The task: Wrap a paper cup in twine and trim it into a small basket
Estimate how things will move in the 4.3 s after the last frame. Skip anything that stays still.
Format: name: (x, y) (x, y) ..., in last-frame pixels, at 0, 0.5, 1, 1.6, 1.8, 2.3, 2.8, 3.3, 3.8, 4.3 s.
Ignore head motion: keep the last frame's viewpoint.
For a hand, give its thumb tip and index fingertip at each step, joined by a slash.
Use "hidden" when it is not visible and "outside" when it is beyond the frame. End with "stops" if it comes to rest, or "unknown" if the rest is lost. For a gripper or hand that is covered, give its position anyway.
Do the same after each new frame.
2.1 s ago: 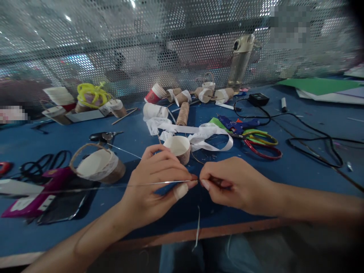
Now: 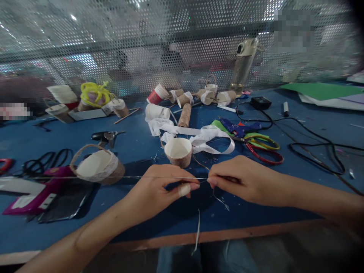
thin metal wire: (173, 178) (189, 173) (188, 176) (197, 174) (195, 182) (179, 173) (198, 186) (205, 197) (199, 183) (193, 183)
left hand: (196, 185)/(200, 186) (190, 187)/(201, 186) (187, 204)/(212, 195) (187, 191)/(196, 188) (185, 187)/(196, 177) (189, 176)/(192, 176) (179, 198)/(197, 190) (189, 217)/(214, 203) (185, 187)/(199, 183) (194, 184)/(197, 186)
right hand: (210, 183)/(220, 191) (218, 179)/(225, 186) (223, 182)/(226, 188) (219, 185)/(219, 192) (219, 184)/(225, 191) (226, 182)/(218, 178) (215, 183)/(218, 194) (221, 196)/(228, 204) (220, 185)/(224, 193) (231, 197)/(219, 189)

